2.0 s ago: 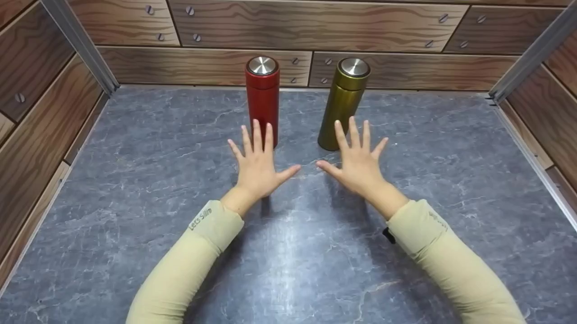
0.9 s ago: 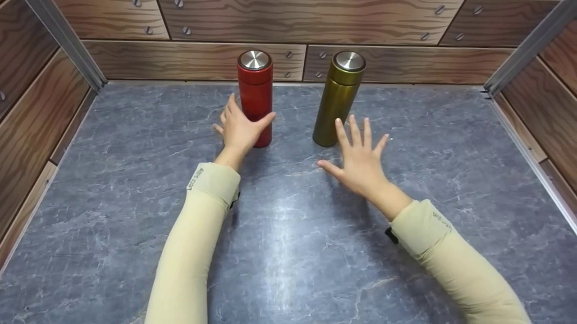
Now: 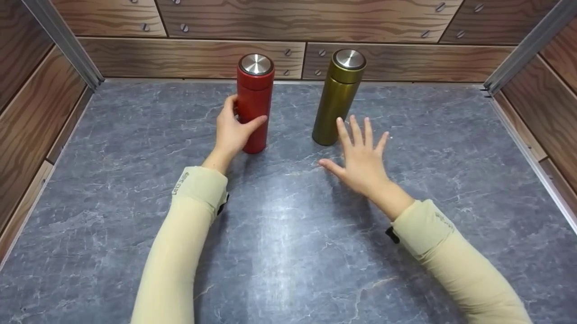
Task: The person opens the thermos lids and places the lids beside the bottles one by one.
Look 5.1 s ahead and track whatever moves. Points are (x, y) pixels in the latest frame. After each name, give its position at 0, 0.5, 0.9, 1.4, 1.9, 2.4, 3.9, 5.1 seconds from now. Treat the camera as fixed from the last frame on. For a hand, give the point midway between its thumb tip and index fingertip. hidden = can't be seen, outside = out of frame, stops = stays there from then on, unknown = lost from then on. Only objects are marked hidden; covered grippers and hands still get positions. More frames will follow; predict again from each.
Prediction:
red thermos bottle: (255, 112) (256, 120) (259, 123) (267, 129) (274, 133) (278, 137) stops
red thermos lid: (256, 70) (263, 75) (275, 80) (295, 94) (306, 102) (313, 107) (320, 116) (320, 121)
left hand: (265, 112) (266, 119) (268, 123) (278, 132) (286, 137) (289, 141) stops
right hand: (336, 146) (338, 142) (342, 138) (344, 131) (346, 123) (341, 113) (325, 117) (325, 115)

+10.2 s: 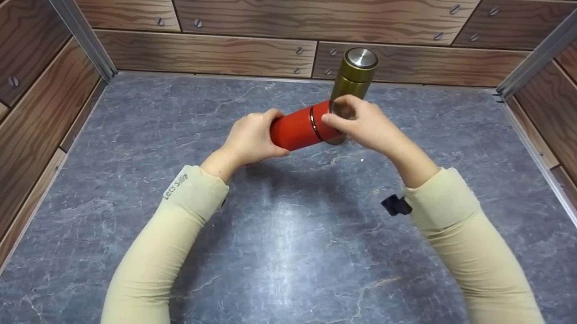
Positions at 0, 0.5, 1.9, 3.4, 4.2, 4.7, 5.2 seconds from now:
red thermos bottle: (284, 134) (285, 134) (285, 134) (283, 132) (280, 127) (277, 121) (275, 118)
red thermos lid: (329, 120) (330, 120) (330, 120) (339, 114) (346, 132) (336, 149) (328, 158)
left hand: (296, 141) (297, 141) (296, 141) (294, 139) (290, 134) (287, 129) (286, 125)
right hand: (335, 118) (336, 116) (334, 120) (345, 117) (347, 140) (341, 155) (333, 165)

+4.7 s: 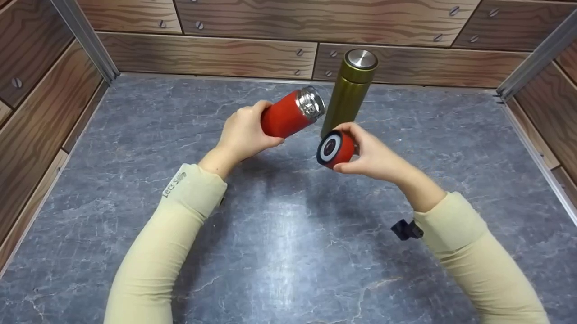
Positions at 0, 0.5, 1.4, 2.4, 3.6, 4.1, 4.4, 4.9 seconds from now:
red thermos bottle: (278, 121) (276, 119) (276, 116) (274, 114) (271, 110) (274, 103) (278, 103) (281, 104)
red thermos lid: (336, 149) (328, 159) (308, 174) (291, 176) stops
left hand: (288, 130) (286, 126) (285, 123) (283, 122) (281, 111) (283, 104) (288, 103) (290, 104)
right hand: (341, 155) (333, 165) (316, 180) (302, 181) (321, 165) (338, 160) (346, 157) (350, 157)

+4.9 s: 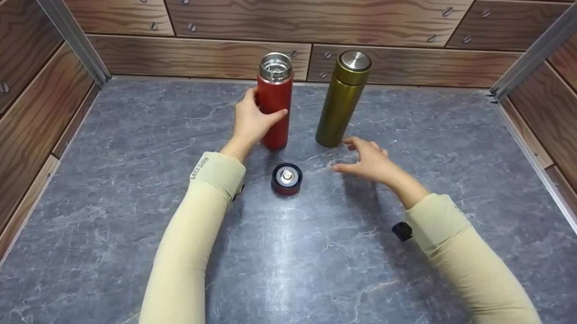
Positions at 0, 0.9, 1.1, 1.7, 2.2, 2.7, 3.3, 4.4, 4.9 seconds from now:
left hand: (284, 107) (285, 108) (276, 111) (269, 126) (273, 130) (289, 133) (313, 132) (340, 107) (346, 106)
right hand: (345, 159) (348, 158) (350, 153) (354, 149) (356, 149) (360, 149) (366, 148) (375, 150) (376, 150)

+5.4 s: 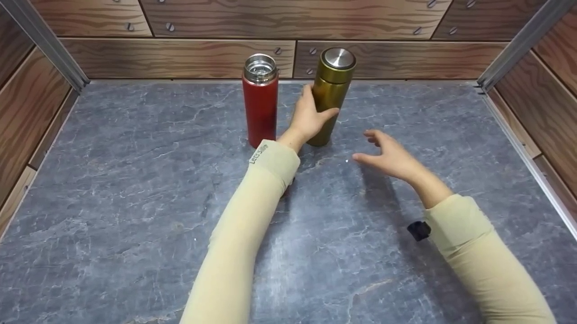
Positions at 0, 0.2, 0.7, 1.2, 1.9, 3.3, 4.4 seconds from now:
olive-gold thermos bottle: (330, 97) (332, 95) (325, 97) (315, 103) (309, 108) (297, 126) (298, 128)
left hand: (335, 103) (338, 103) (332, 105) (323, 110) (316, 118) (306, 135) (308, 136)
right hand: (366, 148) (365, 148) (365, 147) (363, 147) (362, 140) (365, 115) (343, 105)

